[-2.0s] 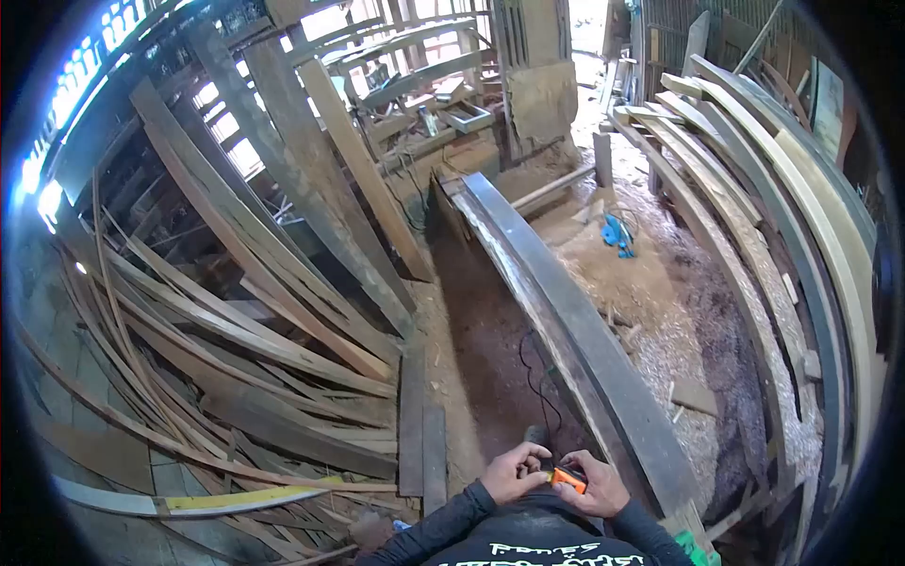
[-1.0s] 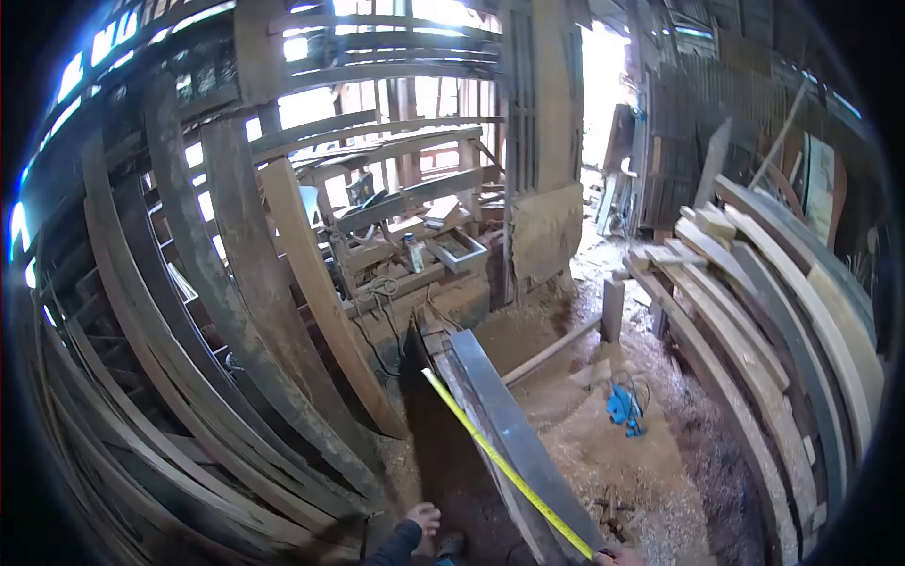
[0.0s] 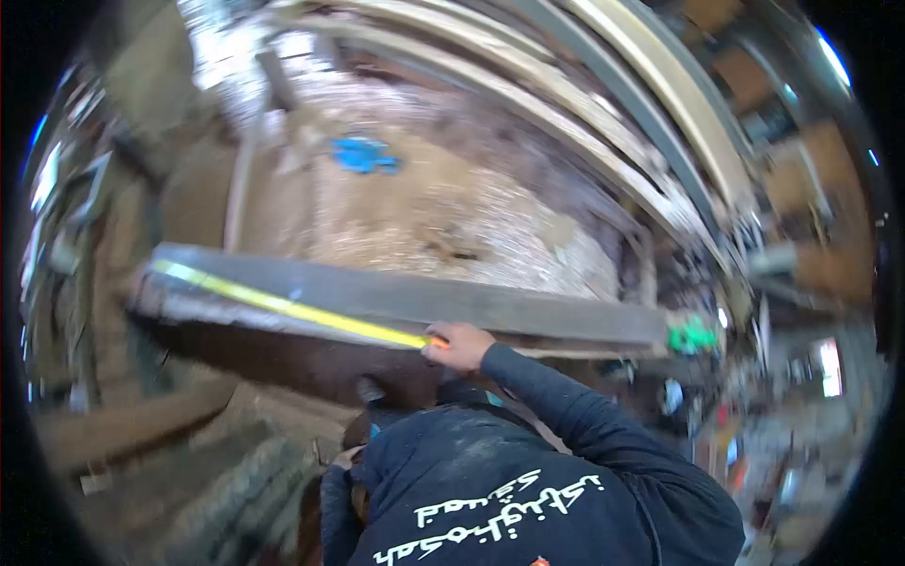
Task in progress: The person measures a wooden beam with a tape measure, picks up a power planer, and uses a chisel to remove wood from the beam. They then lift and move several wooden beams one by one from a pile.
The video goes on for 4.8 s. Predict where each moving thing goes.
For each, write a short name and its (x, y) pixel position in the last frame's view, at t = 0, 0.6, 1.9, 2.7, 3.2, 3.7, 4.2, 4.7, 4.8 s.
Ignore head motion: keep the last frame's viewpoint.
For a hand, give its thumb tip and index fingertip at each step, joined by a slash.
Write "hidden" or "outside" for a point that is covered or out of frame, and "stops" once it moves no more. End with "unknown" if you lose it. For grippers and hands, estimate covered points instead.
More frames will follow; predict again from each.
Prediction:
orange and black tape measure: (440, 342) (677, 337) (666, 329) (663, 328) (662, 326) (674, 340) (598, 359) (576, 326) (581, 321)
left hand: (360, 461)/(367, 444) (447, 430)/(439, 426) (490, 422)/(489, 422) (632, 369)/(637, 334) (645, 366)/(646, 333) (584, 340)/(577, 339) (473, 326)/(476, 318) (501, 312)/(495, 314) (436, 296)/(432, 295)
right hand: (427, 351)/(432, 333) (678, 339)/(679, 330) (670, 330)/(669, 323) (669, 330)/(668, 322) (670, 330)/(668, 324) (678, 344)/(677, 335) (605, 368)/(594, 355) (574, 330)/(585, 305) (576, 326)/(593, 302)

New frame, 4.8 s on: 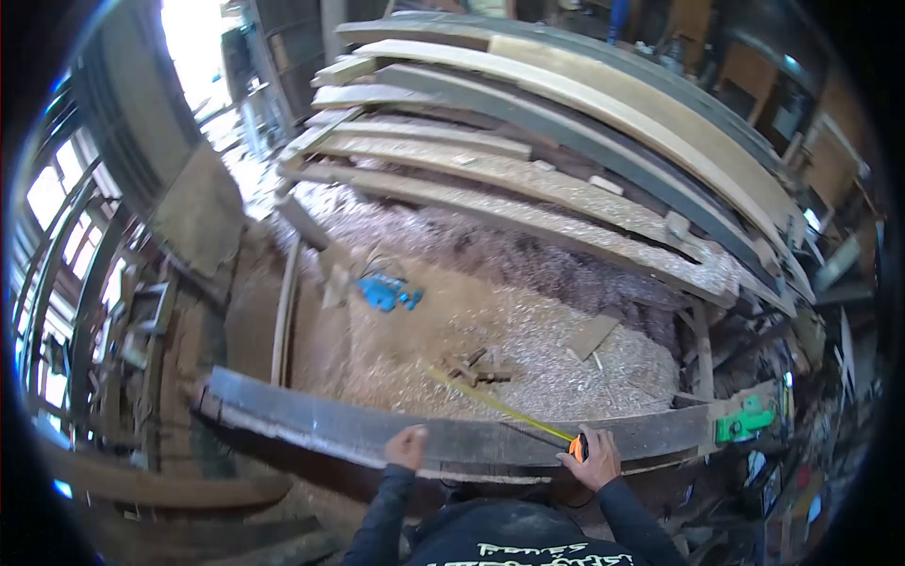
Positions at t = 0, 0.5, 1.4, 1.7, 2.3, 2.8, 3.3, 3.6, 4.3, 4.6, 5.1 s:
blue power planer: (387, 293) (387, 293) (373, 290) (418, 273) (700, 440) outside outside outside (747, 565) (751, 563) hidden
left hand: (422, 432)/(422, 430) (344, 406)/(317, 412) (346, 403)/(315, 403) (344, 402)/(313, 402) (336, 396)/(311, 403) (590, 389)/(571, 368) (658, 446)/(651, 411) (678, 451)/(666, 414) unknown
right hand: (562, 458)/(586, 429) (558, 433)/(582, 397) (379, 288)/(383, 279) (423, 264)/(425, 268) (723, 461)/(741, 440) outside outside (773, 444)/(777, 445) (756, 501)/(748, 499) (707, 527)/(697, 523) (712, 448)/(703, 441)

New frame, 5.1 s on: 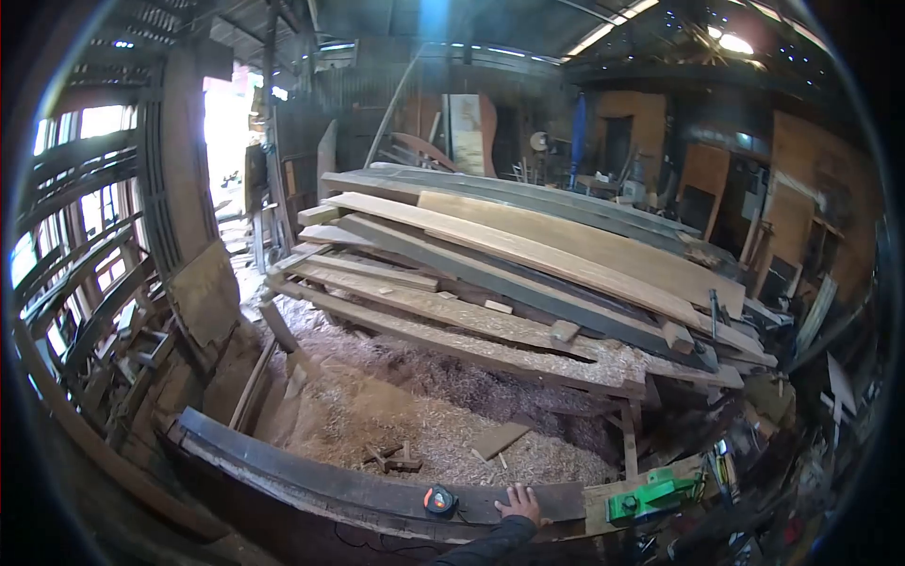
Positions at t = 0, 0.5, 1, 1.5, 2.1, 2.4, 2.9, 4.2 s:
orange and black tape measure: (440, 501) (440, 501) (440, 501) (440, 501) (357, 494) (301, 502) (247, 472) (315, 404)
smooth grey wooden beam: (371, 491) (371, 491) (371, 491) (371, 491) (371, 491) (371, 491) (329, 500) (345, 408)
left hand: (548, 520)/(527, 489) (548, 524)/(527, 490) (518, 549)/(502, 523) (419, 561)/(391, 547) (312, 488)/(331, 493) (289, 482)/(307, 483) (242, 459)/(250, 464) (316, 392)/(321, 405)
right hand: (606, 526)/(600, 522) outside outside (456, 529)/(444, 499) (355, 508)/(354, 479) (327, 500)/(317, 462) (359, 503)/(354, 462) (409, 416)/(407, 384)

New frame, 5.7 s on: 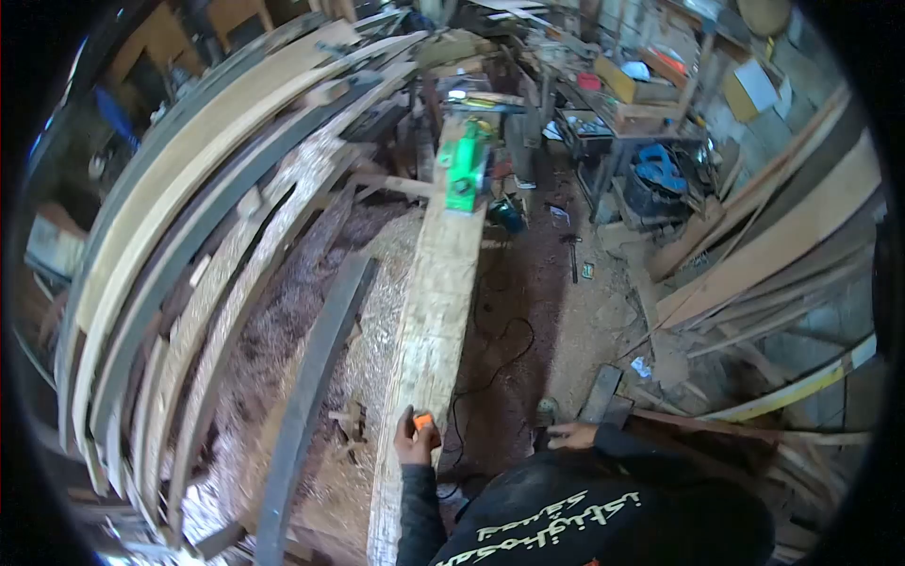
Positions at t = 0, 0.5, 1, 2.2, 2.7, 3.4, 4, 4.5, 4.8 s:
orange and black tape measure: (420, 424) (433, 345) hidden (428, 338) stops
left hand: (426, 426)/(407, 406) (444, 339)/(426, 328) (453, 340)/(434, 320) (503, 69)/(481, 69) (493, 58)/(476, 58) (475, 30)/(461, 27) (418, 45)/(416, 47) (375, 33)/(370, 32) (375, 25)/(368, 24)
right hand: (548, 445)/(546, 431) (609, 381)/(609, 371) (558, 223)/(555, 214) (493, 84)/(482, 76) (502, 84)/(494, 78) (513, 76)/(507, 73) (447, 51)/(439, 51) (398, 38)/(390, 39) (375, 20)/(369, 21)

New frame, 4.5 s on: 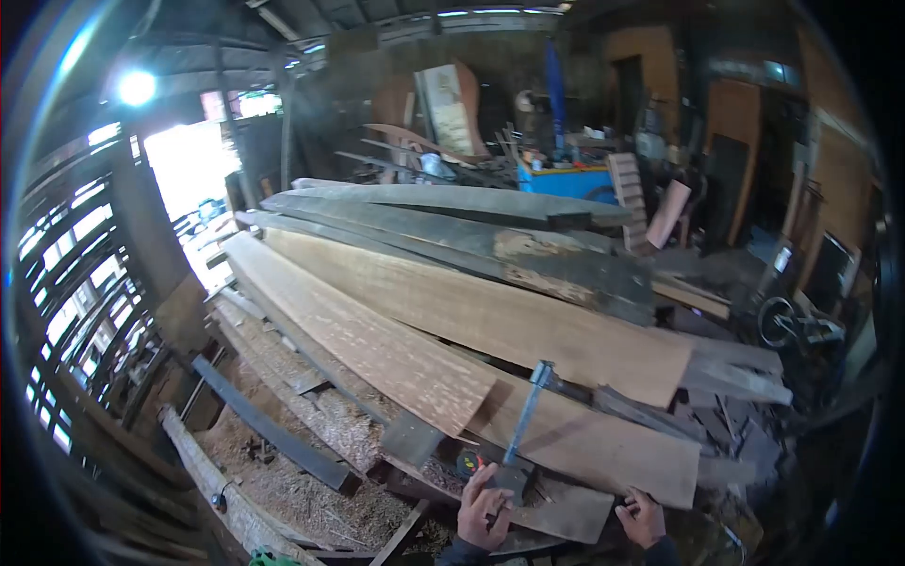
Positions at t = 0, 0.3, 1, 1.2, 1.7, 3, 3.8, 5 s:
left hand: (509, 505)/(508, 493) (526, 501)/(523, 486) (606, 435)/(594, 419) (594, 462)/(579, 449) (616, 445)/(606, 421) (611, 443)/(597, 422) (608, 446)/(596, 423) (607, 450)/(595, 427)
right hand: (620, 512)/(629, 492) (644, 456)/(649, 438) (658, 280)/(656, 273) (652, 277)/(637, 280) (650, 272)/(634, 274) (622, 217)/(622, 216) (622, 213)/(631, 216) (617, 193)/(624, 187)

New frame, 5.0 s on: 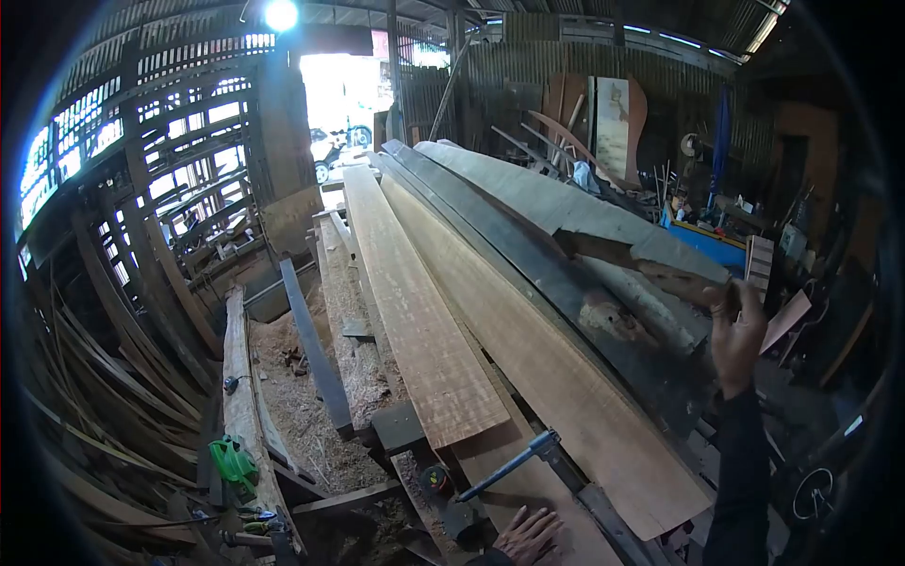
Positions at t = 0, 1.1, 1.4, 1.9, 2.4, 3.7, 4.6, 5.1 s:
rough grey beam with a notched end: (566, 212) (566, 247) (567, 243) (578, 249) (585, 258) (559, 215) (544, 222) (566, 216)
left hand: (554, 549)/(561, 521) (554, 548)/(558, 521) (553, 548)/(559, 519) (558, 547)/(563, 522) (559, 546)/(567, 518) (552, 551)/(560, 518) (610, 345)/(612, 355) (675, 276)/(680, 285)
right hand: (714, 292)/(727, 287) (706, 364)/(705, 374) (687, 377)/(695, 373) (692, 377)/(708, 372) (678, 385)/(706, 366) (678, 316)/(677, 257) (666, 355)/(678, 307) (685, 318)/(689, 279)

